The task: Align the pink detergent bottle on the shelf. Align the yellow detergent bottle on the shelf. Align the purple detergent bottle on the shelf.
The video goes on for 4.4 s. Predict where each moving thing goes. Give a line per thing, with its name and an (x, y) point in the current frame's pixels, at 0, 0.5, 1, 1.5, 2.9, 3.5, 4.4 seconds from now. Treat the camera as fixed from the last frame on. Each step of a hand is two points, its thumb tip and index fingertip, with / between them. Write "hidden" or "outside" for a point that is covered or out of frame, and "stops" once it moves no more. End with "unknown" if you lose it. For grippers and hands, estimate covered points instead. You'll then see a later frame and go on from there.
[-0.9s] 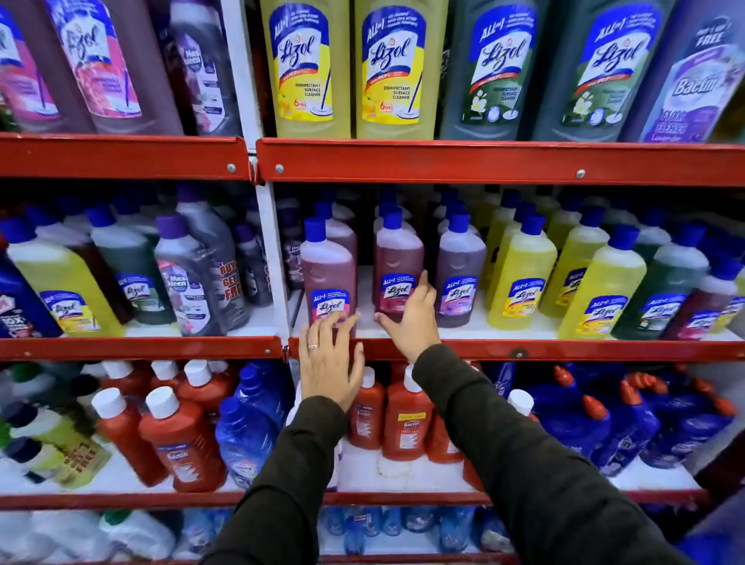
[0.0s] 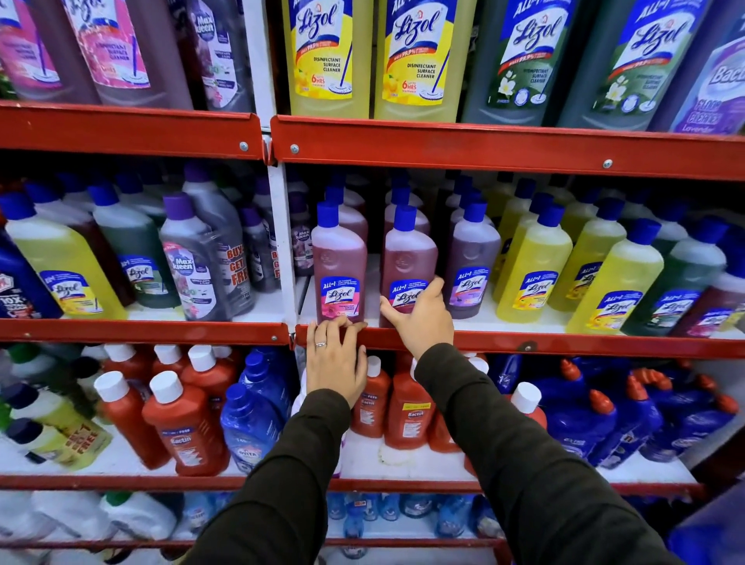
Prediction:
yellow Lizol detergent bottle: (533, 268) (533, 268) (533, 268) (533, 268) (549, 277) stops
left hand: (359, 351)/(354, 332) (361, 352)/(352, 333) (359, 355)/(351, 333) (358, 355)/(349, 333) (426, 343)/(425, 314) (552, 298)/(521, 280) (475, 291)/(450, 267)
right hand: (380, 299)/(425, 285) (455, 279)/(491, 271) (439, 295)/(481, 285) (458, 291)/(496, 284) (530, 292)/(564, 288) (584, 291)/(569, 280) (508, 286)/(506, 267)

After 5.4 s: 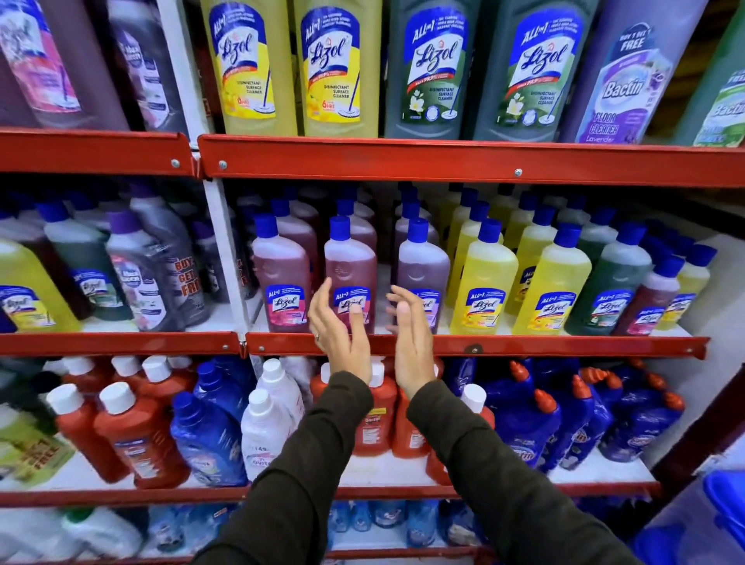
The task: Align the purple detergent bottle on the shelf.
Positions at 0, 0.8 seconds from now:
right hand: (403, 302)/(391, 289) (368, 289)/(373, 281)

